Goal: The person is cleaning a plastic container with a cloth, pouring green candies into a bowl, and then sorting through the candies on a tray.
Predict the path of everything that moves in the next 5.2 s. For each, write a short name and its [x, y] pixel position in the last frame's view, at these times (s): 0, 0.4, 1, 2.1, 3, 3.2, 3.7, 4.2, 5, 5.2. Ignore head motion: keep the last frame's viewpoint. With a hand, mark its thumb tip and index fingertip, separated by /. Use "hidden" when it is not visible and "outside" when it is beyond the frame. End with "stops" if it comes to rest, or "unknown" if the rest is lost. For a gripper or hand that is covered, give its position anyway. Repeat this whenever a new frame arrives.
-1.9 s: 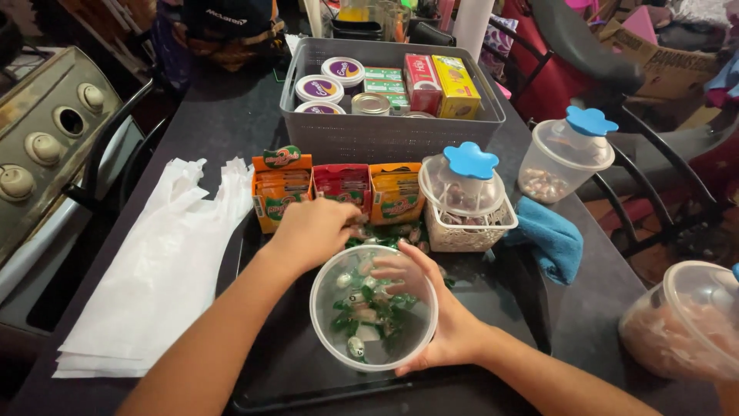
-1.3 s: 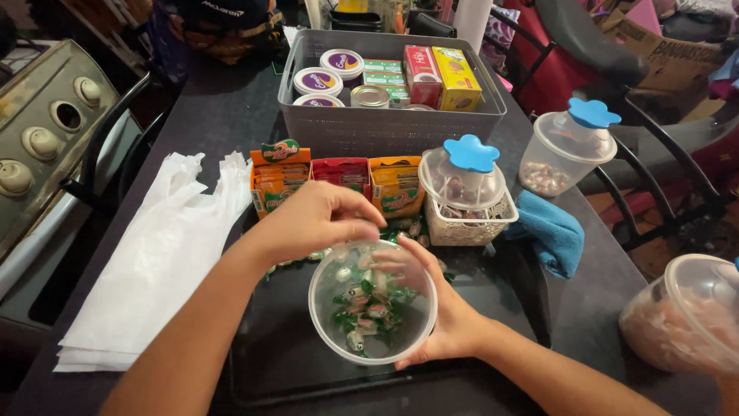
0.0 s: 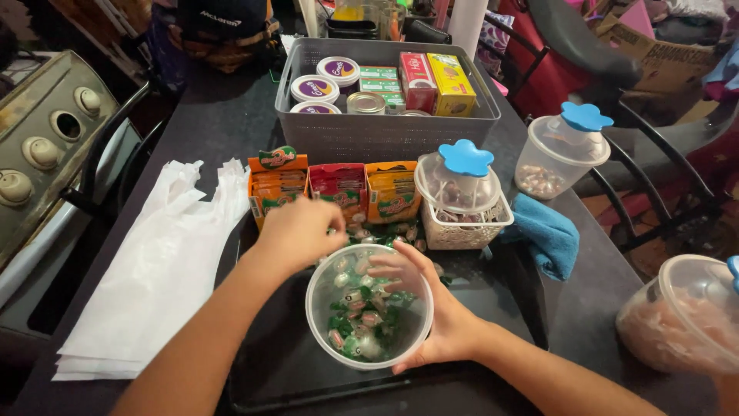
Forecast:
left hand: [341, 233]/[341, 238] [344, 253]/[338, 254] [353, 222]/[353, 229] [340, 239]/[337, 236] [335, 232]/[331, 238] [358, 212]/[359, 213] [295, 247]/[299, 245] [359, 254]/[366, 233] [362, 239]/[362, 235] [336, 221]/[336, 225]

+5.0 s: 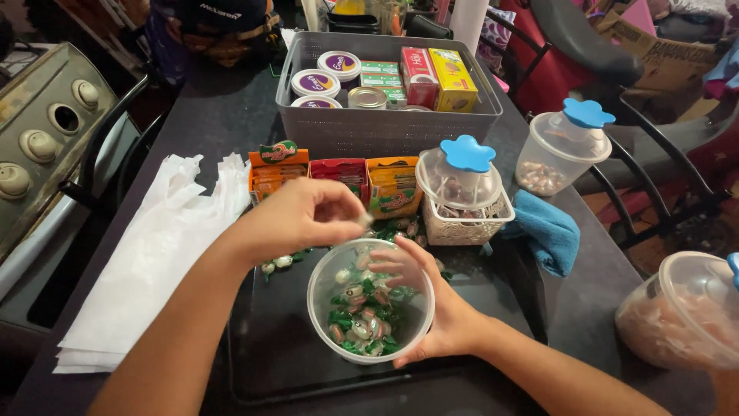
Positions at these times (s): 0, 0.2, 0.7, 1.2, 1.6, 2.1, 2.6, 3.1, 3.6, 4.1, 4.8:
left hand: [363, 234]/[363, 230] [336, 216]/[336, 220] [324, 230]/[322, 228] [325, 246]/[312, 241] [353, 218]/[350, 211] [315, 226]/[311, 228] [367, 217]/[361, 215] [288, 230]/[297, 236] [371, 247]/[368, 240] [279, 242]/[284, 244] [294, 282]/[282, 255]

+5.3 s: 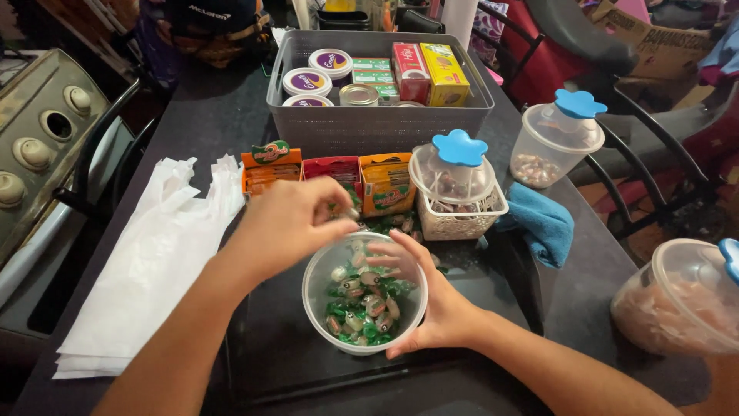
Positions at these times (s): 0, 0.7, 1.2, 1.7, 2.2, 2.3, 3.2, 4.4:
left hand: [355, 226]/[347, 216] [268, 252]/[273, 254] [306, 203]/[316, 204] [331, 242]/[332, 246] [324, 263]/[324, 251] [317, 227]/[324, 222] [349, 266]/[356, 250] [347, 250]/[363, 235]

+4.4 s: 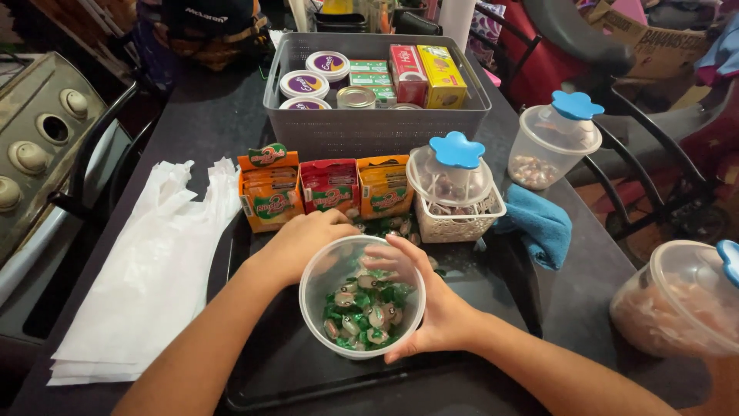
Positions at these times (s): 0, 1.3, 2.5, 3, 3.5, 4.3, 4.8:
left hand: [344, 253]/[361, 238] [349, 244]/[355, 233] [327, 236]/[334, 231] [337, 204]/[348, 187] [351, 249]/[367, 240] [347, 217]/[361, 206] [347, 245]/[348, 243]

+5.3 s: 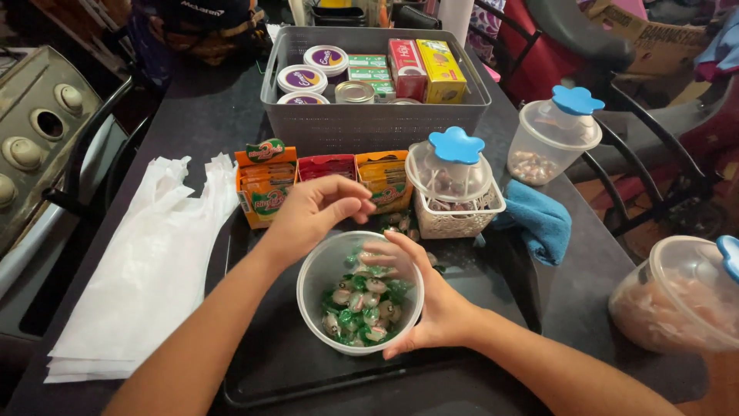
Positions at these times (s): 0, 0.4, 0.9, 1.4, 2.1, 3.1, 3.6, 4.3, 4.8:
clear round plastic container: [360, 292] [360, 293] [360, 293] [360, 294] [353, 292] [285, 234] [302, 240] [341, 247] [309, 214]
left hand: [361, 202]/[369, 199] [355, 261]/[357, 249] [358, 212]/[376, 207] [361, 260]/[377, 245] [306, 331]/[345, 200] [283, 279]/[241, 190] [300, 285]/[260, 194] [328, 307]/[301, 190] [330, 277]/[253, 186]
right hand: [392, 356]/[389, 233] [392, 358]/[388, 234] [393, 356]/[389, 232] [390, 358]/[389, 233] [396, 343]/[392, 227] [344, 286]/[366, 234] [360, 270]/[369, 249] [389, 229]/[385, 217] [394, 251]/[396, 238]

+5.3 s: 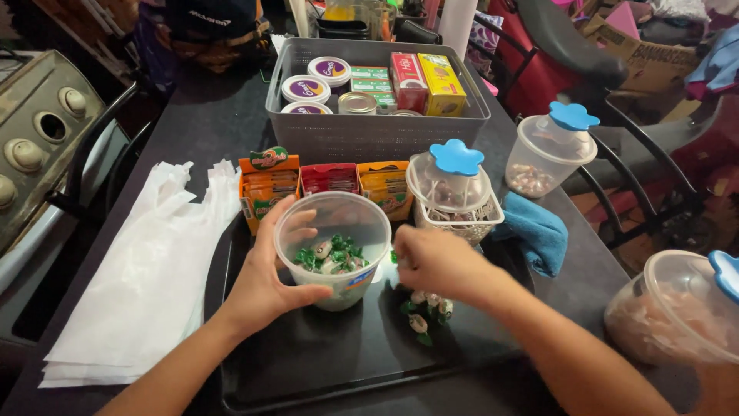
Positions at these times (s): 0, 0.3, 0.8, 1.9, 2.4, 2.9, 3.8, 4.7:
clear round plastic container: [333, 248] [352, 262] stops
left hand: [332, 296]/[289, 197] [347, 318]/[315, 209] [349, 319]/[315, 218] stops
right hand: [403, 275]/[405, 257] [402, 234]/[402, 219] [407, 263]/[403, 257] [420, 263]/[417, 255] [405, 217]/[415, 214] [447, 269]/[436, 262] [407, 222]/[396, 196] [428, 278]/[424, 279]

